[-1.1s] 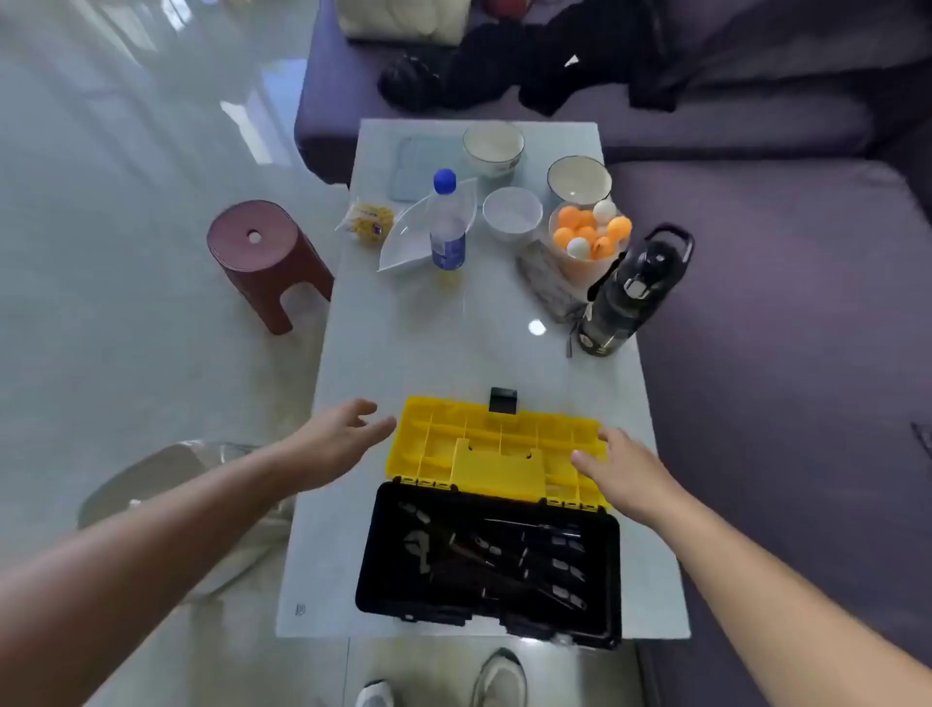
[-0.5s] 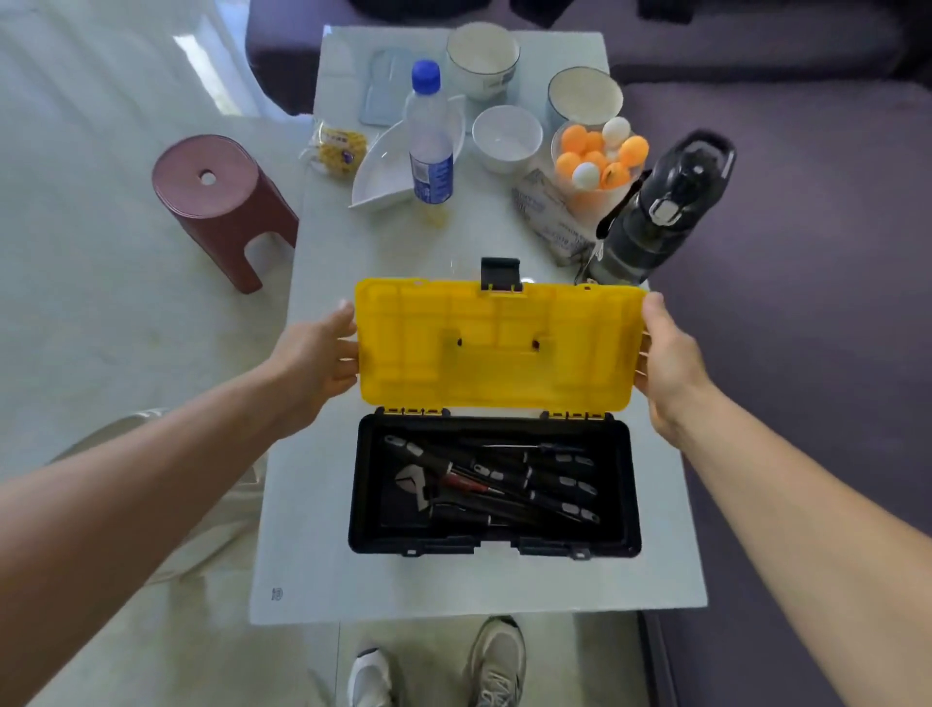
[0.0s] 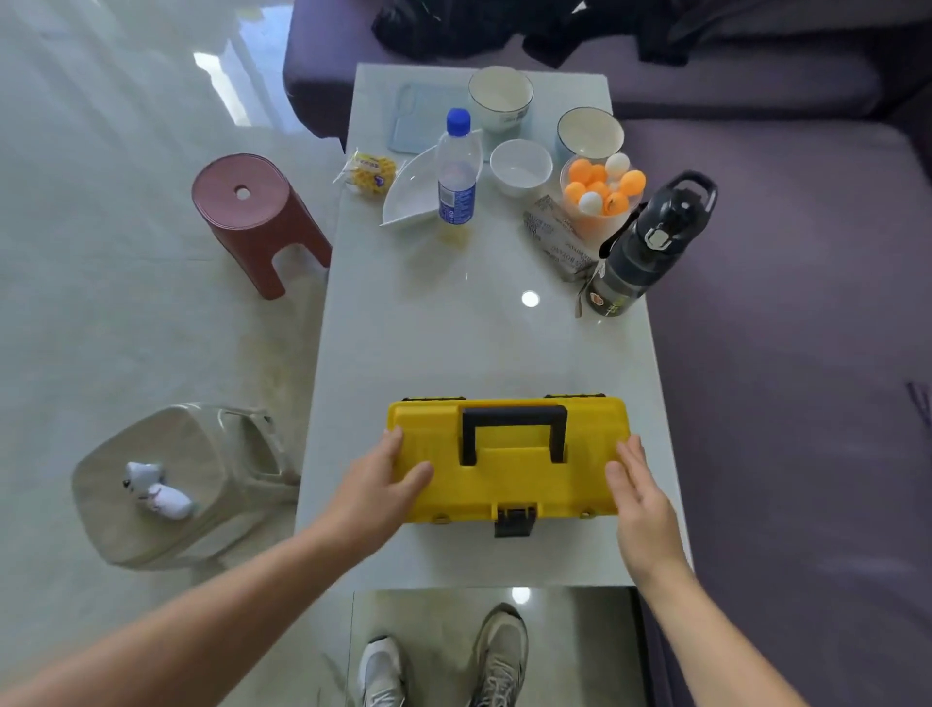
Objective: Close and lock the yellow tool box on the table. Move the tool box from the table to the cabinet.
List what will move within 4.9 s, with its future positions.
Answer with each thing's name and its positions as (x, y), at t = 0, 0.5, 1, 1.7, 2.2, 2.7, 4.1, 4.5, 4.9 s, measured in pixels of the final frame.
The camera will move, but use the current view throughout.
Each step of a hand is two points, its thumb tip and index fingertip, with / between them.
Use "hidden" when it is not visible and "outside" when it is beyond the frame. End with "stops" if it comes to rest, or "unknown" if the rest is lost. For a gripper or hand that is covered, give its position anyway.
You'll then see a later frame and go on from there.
yellow and black tool box: (507, 461) (516, 457) (511, 456) (518, 463) outside hidden hidden hidden hidden
left hand: (429, 462)/(400, 423) (471, 494)/(446, 380) (469, 502)/(449, 391) (524, 457)/(531, 455) (876, 561)/(791, 499) unknown
right hand: (609, 460)/(616, 431) (565, 542)/(563, 546) (516, 484)/(512, 493) (558, 502)/(594, 500) (892, 637)/outside unknown

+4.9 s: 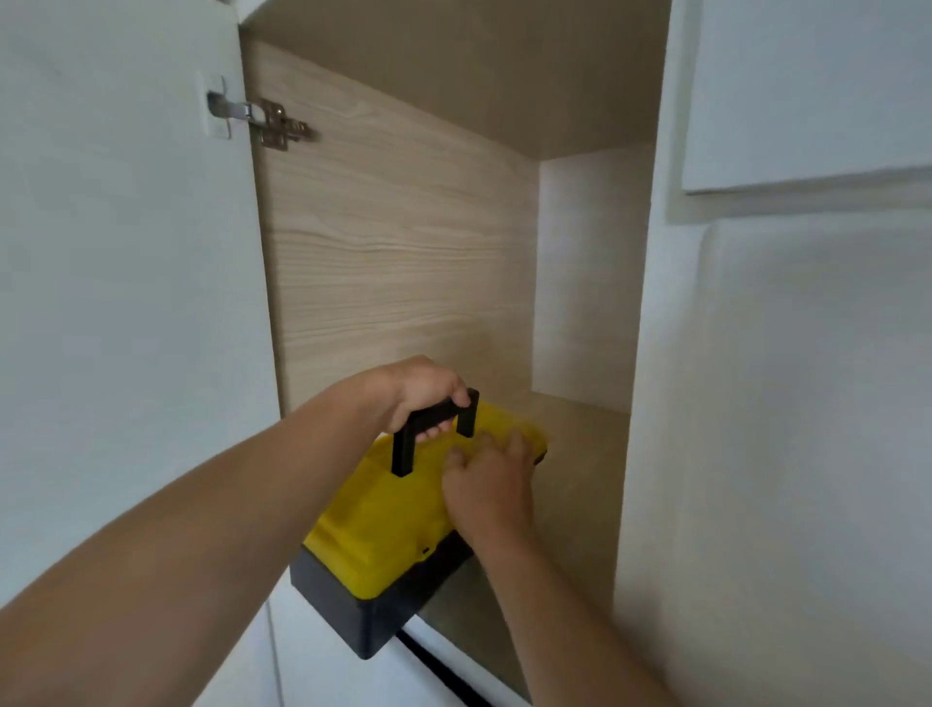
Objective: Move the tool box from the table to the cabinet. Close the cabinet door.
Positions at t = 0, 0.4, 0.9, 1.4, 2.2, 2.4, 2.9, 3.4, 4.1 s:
yellow and black tool box: (415, 522) (427, 506) (380, 516) (463, 464) outside stops
white cabinet door: (128, 284) (128, 284) (128, 284) (128, 284) (128, 284) (128, 284) outside outside (366, 355)
left hand: (463, 400)/(457, 416) (484, 411)/(476, 426) (379, 481)/(396, 463) (443, 473)/(460, 431) (18, 505)/outside outside outside unknown
right hand: (459, 447)/(471, 446) (478, 455)/(499, 449) (367, 533)/(393, 485) (470, 480)/(479, 443) (246, 477)/(237, 413) outside outside unknown

